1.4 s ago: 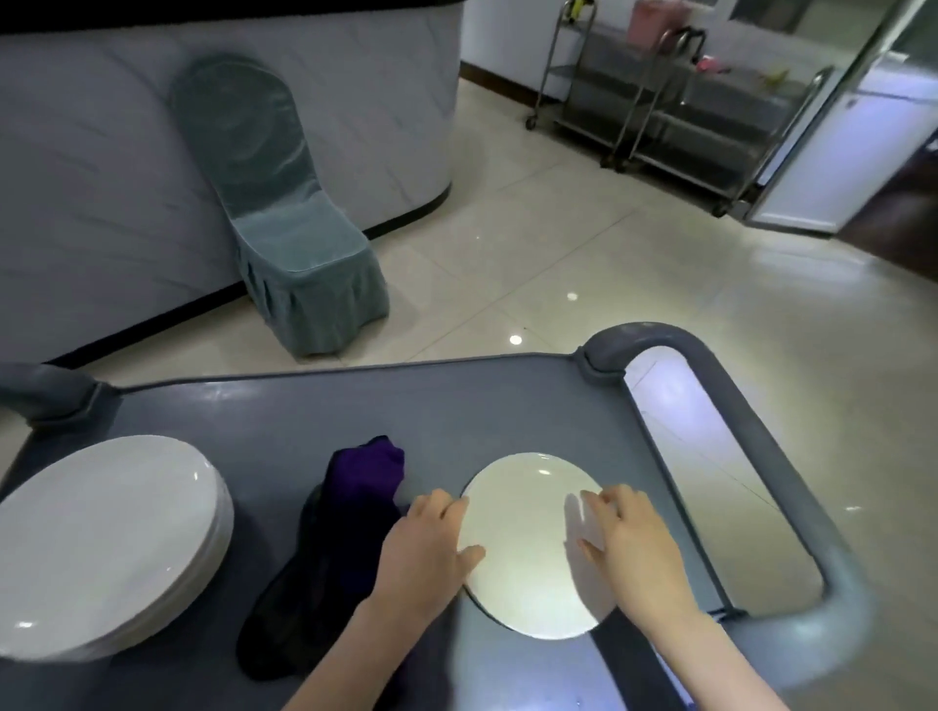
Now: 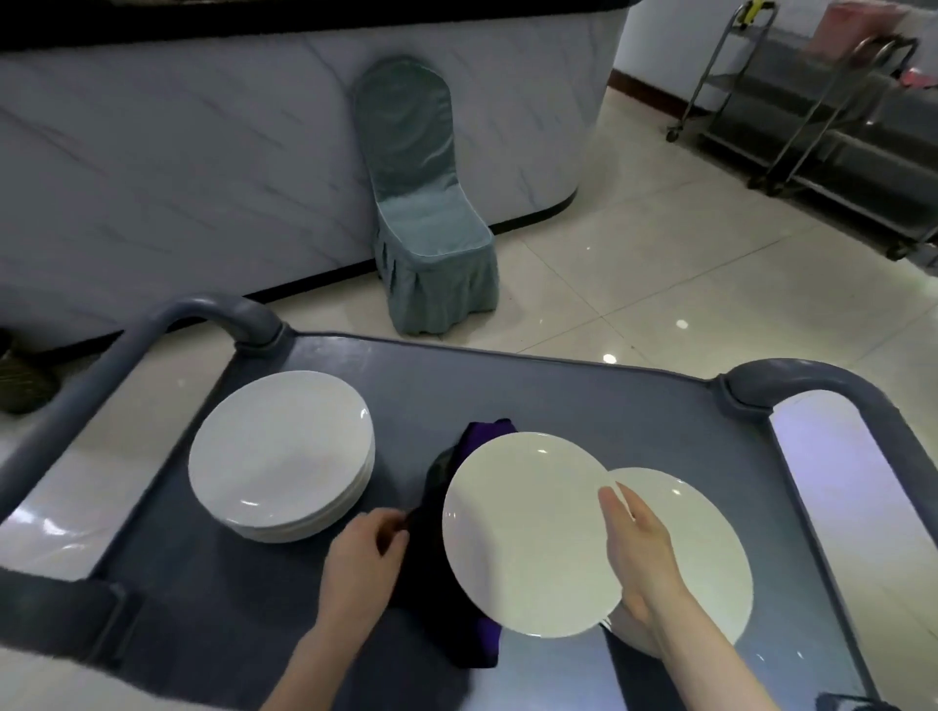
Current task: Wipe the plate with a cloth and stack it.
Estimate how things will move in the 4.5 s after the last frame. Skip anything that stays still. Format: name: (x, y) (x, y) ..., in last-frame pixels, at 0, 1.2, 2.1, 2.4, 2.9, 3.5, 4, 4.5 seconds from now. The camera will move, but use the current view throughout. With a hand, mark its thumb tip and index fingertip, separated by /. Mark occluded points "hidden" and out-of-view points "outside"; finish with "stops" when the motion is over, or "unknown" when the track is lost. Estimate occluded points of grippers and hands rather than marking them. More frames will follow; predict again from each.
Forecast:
white round plate: (533, 534) (533, 498) (514, 504) (551, 475) (550, 478) (519, 509) (509, 551) (557, 518)
purple and gray cloth: (447, 564) (482, 503) (449, 474) (466, 518) (418, 522) (415, 511) (448, 525) (444, 556)
left hand: (402, 532)/(407, 517) (485, 532)/(491, 523) (538, 468)/(551, 418) (542, 572)/(565, 523) (508, 495)/(517, 431) (502, 464)/(505, 403) (571, 484)/(582, 422) (474, 428)/(485, 452)
right hand: (602, 496)/(581, 488) (600, 470)/(582, 483) (611, 451)/(585, 490) (655, 447)/(618, 456) (657, 439)/(621, 457) (619, 461)/(594, 489) (594, 469)/(546, 493) (637, 443)/(616, 472)

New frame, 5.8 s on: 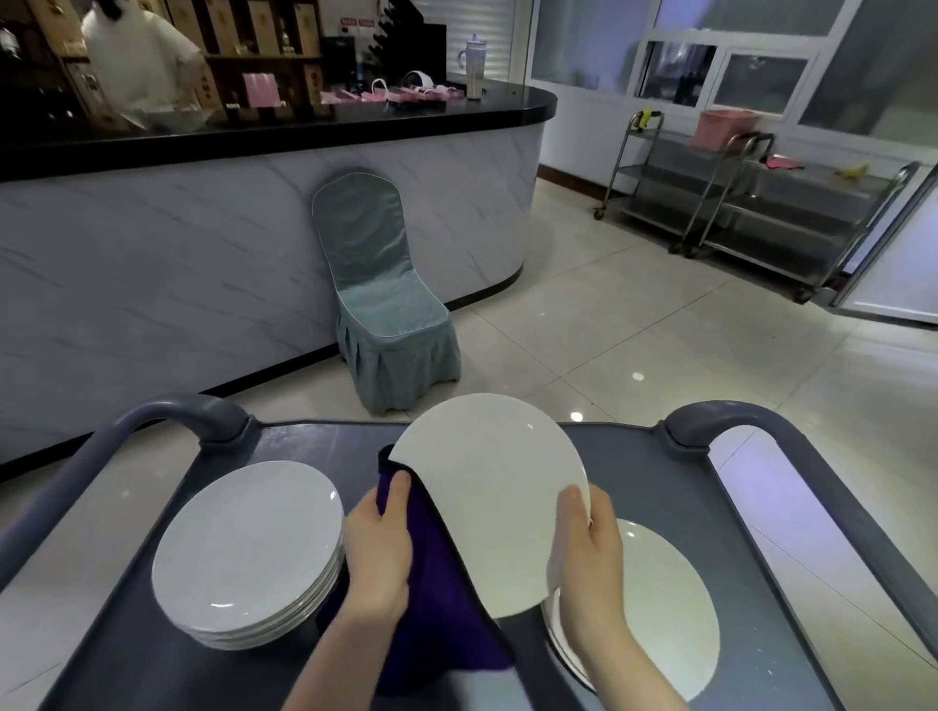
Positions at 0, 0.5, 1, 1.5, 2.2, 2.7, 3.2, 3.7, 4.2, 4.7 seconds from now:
white round plate: (490, 506) (505, 551) (502, 580) (506, 623) (492, 587) (488, 549) (490, 547) (480, 492) (489, 574) (492, 550)
purple and gray cloth: (428, 586) (405, 595) (397, 590) (400, 618) (389, 575) (377, 605) (400, 599) (425, 595) (398, 572) (372, 591)
left hand: (400, 472)/(419, 501) (423, 479)/(427, 512) (446, 476)/(443, 508) (478, 515)/(456, 536) (462, 476)/(446, 501) (417, 467)/(413, 503) (410, 480)/(414, 516) (396, 478)/(417, 493) (442, 474)/(436, 500) (415, 478)/(411, 517)
right hand: (567, 488)/(553, 494) (544, 459)/(555, 497) (528, 473)/(553, 517) (494, 504)/(541, 538) (491, 487)/(505, 516) (532, 466)/(548, 507) (540, 467)/(558, 515) (555, 443)/(562, 494) (491, 475)/(505, 496) (528, 457)/(546, 499)

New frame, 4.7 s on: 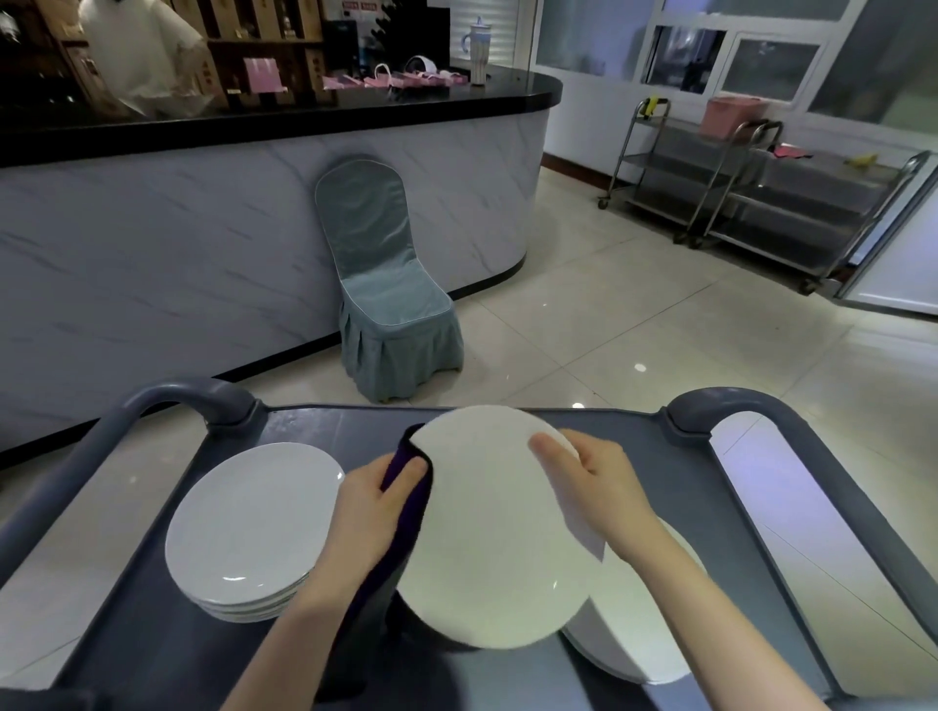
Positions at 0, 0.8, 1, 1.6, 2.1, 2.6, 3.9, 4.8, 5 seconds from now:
white round plate: (497, 526) (472, 473) (493, 553) (461, 451) (491, 472) (512, 483) (515, 494) (527, 456) (511, 467)
purple and gray cloth: (380, 564) (396, 544) (403, 527) (429, 548) (399, 564) (419, 498) (420, 531) (424, 543) (430, 531)
left hand: (422, 457)/(418, 494) (385, 440)/(400, 468) (454, 449)/(442, 476) (388, 465)/(405, 475) (404, 430)/(425, 448) (502, 435)/(479, 378) (457, 429)/(462, 390) (498, 540)/(484, 459) (523, 507)/(527, 430)
right hand: (533, 437)/(550, 477) (523, 417)/(524, 420) (487, 439)/(514, 467) (530, 457)/(513, 451) (515, 541)/(478, 499) (526, 423)/(490, 448) (555, 433)/(524, 446) (603, 410)/(563, 413) (567, 430)/(529, 429)

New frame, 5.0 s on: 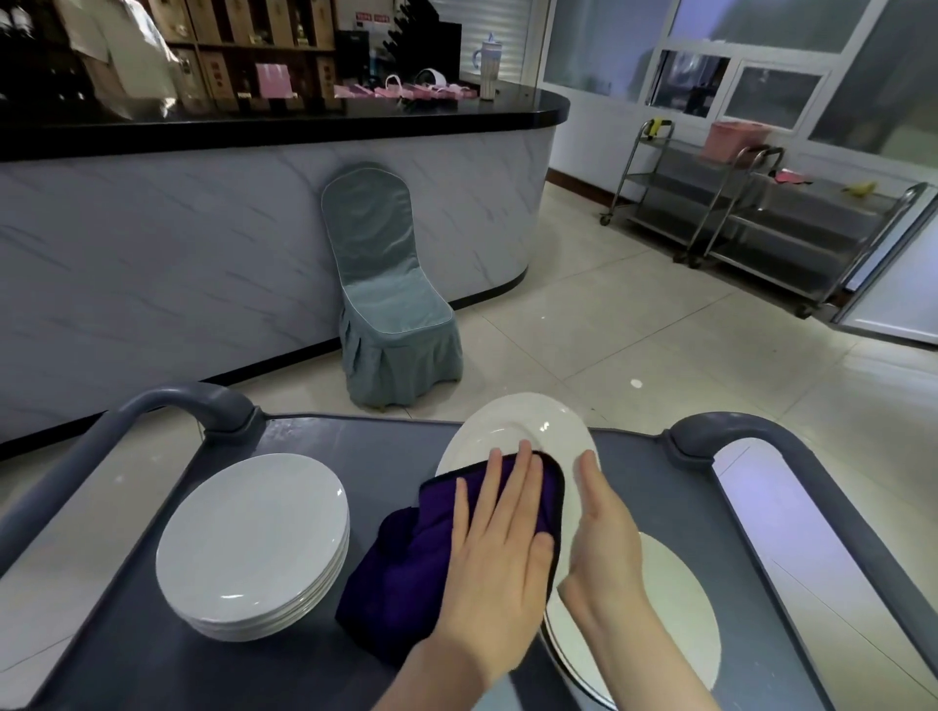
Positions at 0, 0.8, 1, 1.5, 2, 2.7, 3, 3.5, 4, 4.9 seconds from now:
white round plate: (519, 491) (530, 495) (517, 528) (539, 499) (522, 523) (533, 527) (534, 520) (490, 521) (326, 521) (266, 534)
purple and gray cloth: (435, 557) (447, 569) (456, 573) (423, 591) (438, 575) (441, 589) (437, 589) (414, 627) stops
left hand: (530, 534)/(536, 454) (556, 570)/(565, 480) (537, 490)/(549, 427) (496, 556)/(486, 478) (503, 502)/(494, 441) (529, 544)/(539, 474) (528, 575)/(535, 503) (423, 484)/(431, 464) (268, 512)/(260, 487) (170, 545)/(177, 523)
right hand: (577, 456)/(538, 452) (581, 459)/(543, 478) (570, 476)/(528, 471) (622, 443)/(581, 447) (583, 465)/(534, 466) (596, 469)/(548, 477) (608, 464)/(563, 477) (495, 485)/(478, 498) (340, 520)/(346, 476) (338, 522)/(332, 527)

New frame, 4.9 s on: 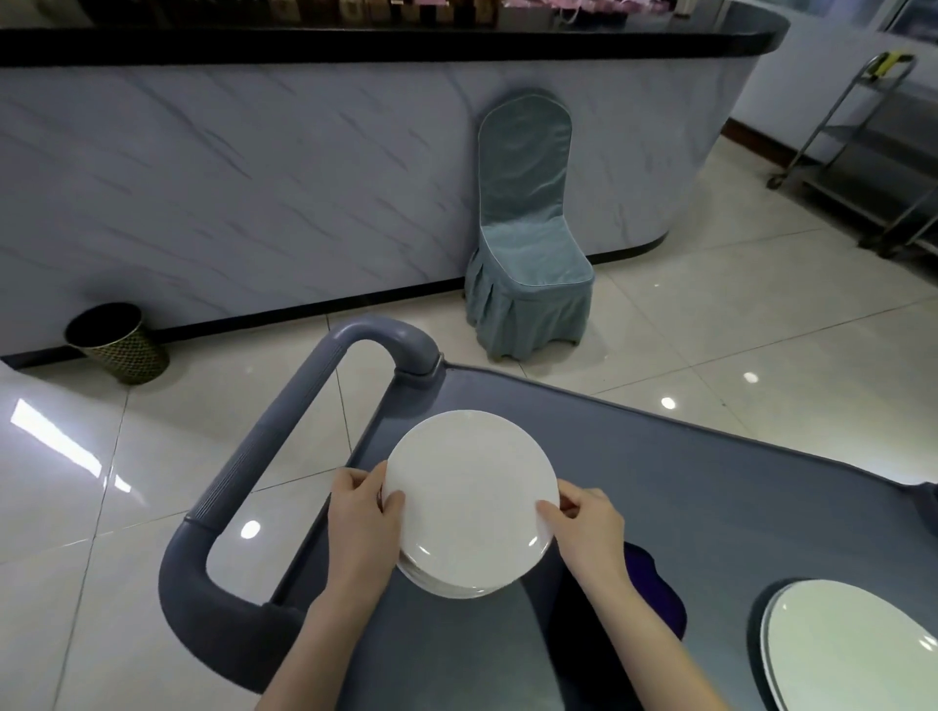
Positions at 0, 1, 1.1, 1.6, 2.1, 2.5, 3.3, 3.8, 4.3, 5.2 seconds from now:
white round plate: (859, 667) (859, 667) (859, 667) (873, 707) (881, 687) (763, 636) (766, 641) (774, 613) (786, 616) (758, 605)
purple and gray cloth: (616, 627) (616, 627) (616, 627) (616, 627) (616, 627) (616, 627) (670, 578) (745, 641) (707, 640) (716, 620)
left hand: (394, 491)/(397, 470) (729, 614)/(736, 608) (776, 643)/(767, 621) (784, 671)/(778, 626) (774, 660)/(767, 613) (600, 602)/(614, 582) (657, 551)/(643, 550) (782, 618)/(786, 589) outside/(843, 640) (847, 621)/(864, 545)
right hand: (546, 507)/(539, 511) (885, 679)/(889, 644) outside outside outside (860, 612)/(829, 606) (852, 596)/(870, 653) (867, 583)/(862, 625) (886, 580)/(895, 629) (915, 582)/(840, 591)

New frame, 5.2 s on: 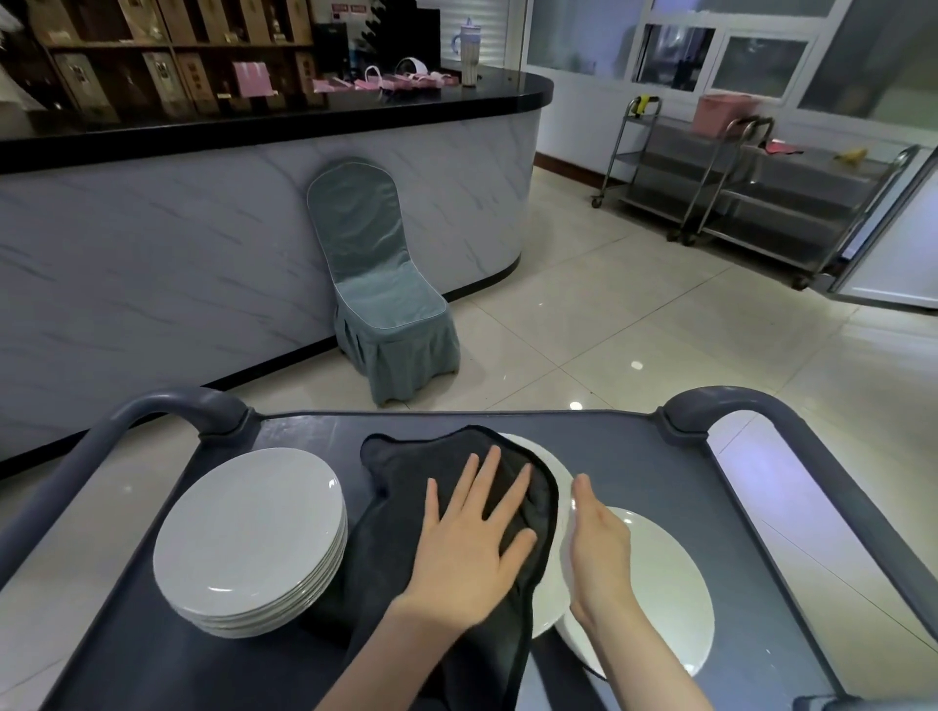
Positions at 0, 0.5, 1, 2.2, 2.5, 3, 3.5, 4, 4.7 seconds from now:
white round plate: (490, 537) (495, 545) (518, 511) (521, 525) (517, 518) (521, 570) (533, 534) (530, 546) (497, 493)
purple and gray cloth: (437, 557) (442, 560) (432, 579) (415, 565) (446, 564) (440, 575) (414, 566) stops
left hand: (526, 522)/(526, 459) (550, 584)/(555, 537) (529, 647)/(549, 583) (499, 531)/(510, 474) (542, 589)/(557, 530) (533, 478)/(520, 456) (462, 453)/(457, 467) (449, 467)/(453, 488) (404, 447)/(420, 468)
right hand: (577, 477)/(548, 504) (573, 487)/(540, 513) (608, 464)/(601, 507) (610, 473)/(638, 515) (604, 471)/(593, 514) (535, 477)/(544, 512) (567, 457)/(552, 467) (564, 464)/(553, 477) (566, 460)/(564, 454)

